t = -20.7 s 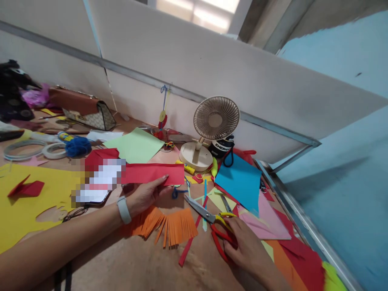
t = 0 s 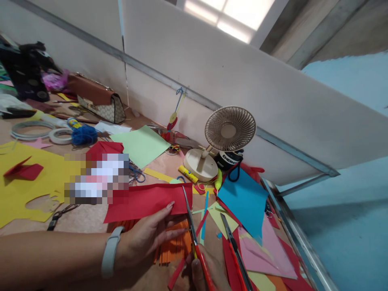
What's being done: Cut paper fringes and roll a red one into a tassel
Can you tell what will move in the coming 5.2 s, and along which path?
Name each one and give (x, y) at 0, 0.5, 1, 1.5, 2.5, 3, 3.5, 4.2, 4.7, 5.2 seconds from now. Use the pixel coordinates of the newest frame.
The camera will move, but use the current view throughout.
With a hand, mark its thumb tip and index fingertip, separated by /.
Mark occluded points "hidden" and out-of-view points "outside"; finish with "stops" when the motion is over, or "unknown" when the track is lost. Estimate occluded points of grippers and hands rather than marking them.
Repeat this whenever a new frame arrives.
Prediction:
red paper strip: (149, 201) (179, 193) (161, 206) (151, 193) (154, 197) stops
large red and yellow scissors: hidden (213, 240) (219, 251) (213, 225) (211, 221) (211, 221) (212, 221) (210, 219) stops
left hand: (174, 204)/(189, 205) outside (171, 197)/(172, 200) (167, 184)/(167, 186) (169, 190)/(168, 191) (168, 190)/(166, 190) (167, 191)/(165, 192) stops

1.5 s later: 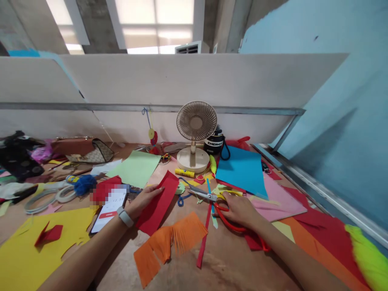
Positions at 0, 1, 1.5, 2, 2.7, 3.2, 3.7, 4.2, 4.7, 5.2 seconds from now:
left hand: (166, 190)/(168, 191) (169, 193)/(170, 195) (168, 194)/(169, 196) (168, 195)/(169, 197) (169, 195)/(169, 196) (168, 195)/(167, 198) (169, 197)/(167, 198) (170, 197)/(167, 199) (169, 196)/(166, 199) (164, 195)/(166, 190)

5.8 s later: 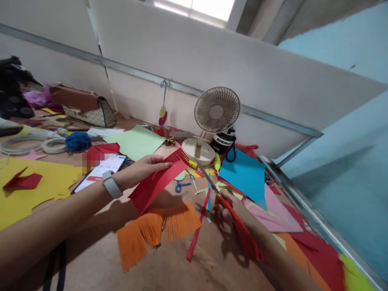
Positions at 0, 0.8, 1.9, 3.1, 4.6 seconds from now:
large red and yellow scissors: (221, 197) (219, 182) (218, 193) (212, 189) hidden
left hand: (171, 164)/(172, 167) (169, 154)/(173, 160) (175, 158)/(181, 166) (173, 158)/(177, 166) (169, 153)/(174, 159)
right hand: (217, 205)/(218, 204) (223, 192)/(213, 182) (224, 205)/(211, 191) (216, 196)/(211, 205) unknown

